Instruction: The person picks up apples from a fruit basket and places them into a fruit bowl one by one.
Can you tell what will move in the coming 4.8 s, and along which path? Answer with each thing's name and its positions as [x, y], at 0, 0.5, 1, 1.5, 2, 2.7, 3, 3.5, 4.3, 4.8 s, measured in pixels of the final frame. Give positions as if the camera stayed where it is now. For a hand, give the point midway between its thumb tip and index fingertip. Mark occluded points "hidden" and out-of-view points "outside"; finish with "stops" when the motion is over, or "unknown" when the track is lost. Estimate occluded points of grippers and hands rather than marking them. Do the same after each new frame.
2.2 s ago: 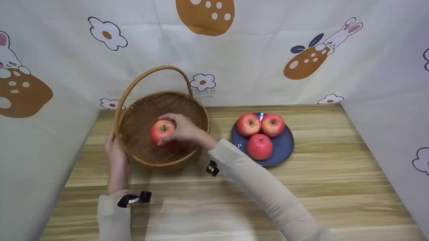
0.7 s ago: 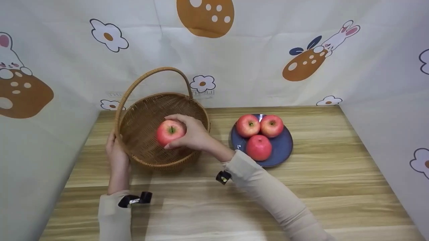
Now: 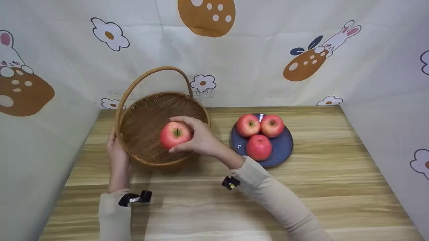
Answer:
red apple: [176, 136] [179, 139] [182, 143] [186, 145] [189, 148] [196, 151] [200, 151] [204, 152] [213, 150] [220, 149]
right hand: [167, 138] [171, 140] [174, 144] [177, 145] [181, 147] [189, 151] [193, 152] [198, 152] [207, 151] [213, 149]

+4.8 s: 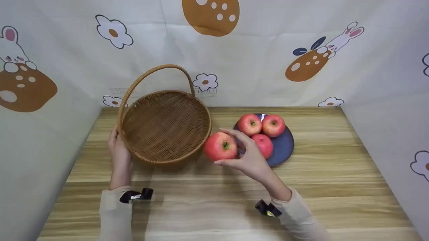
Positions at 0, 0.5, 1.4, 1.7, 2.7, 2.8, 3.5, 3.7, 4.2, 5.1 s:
red apple: [221, 147] [228, 147] [240, 145] [243, 144] [256, 144] [256, 144] [262, 142] [263, 141] [269, 138] [280, 134]
right hand: [215, 148] [221, 147] [234, 145] [237, 145] [250, 144] [251, 144] [257, 141] [259, 141] [264, 138] [275, 134]

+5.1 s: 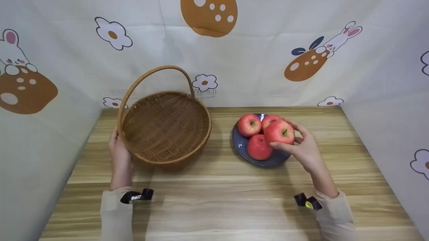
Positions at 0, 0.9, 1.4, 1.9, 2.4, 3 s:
red apple: [280, 134] [286, 134] [286, 136] [285, 138] [285, 140] [284, 143]

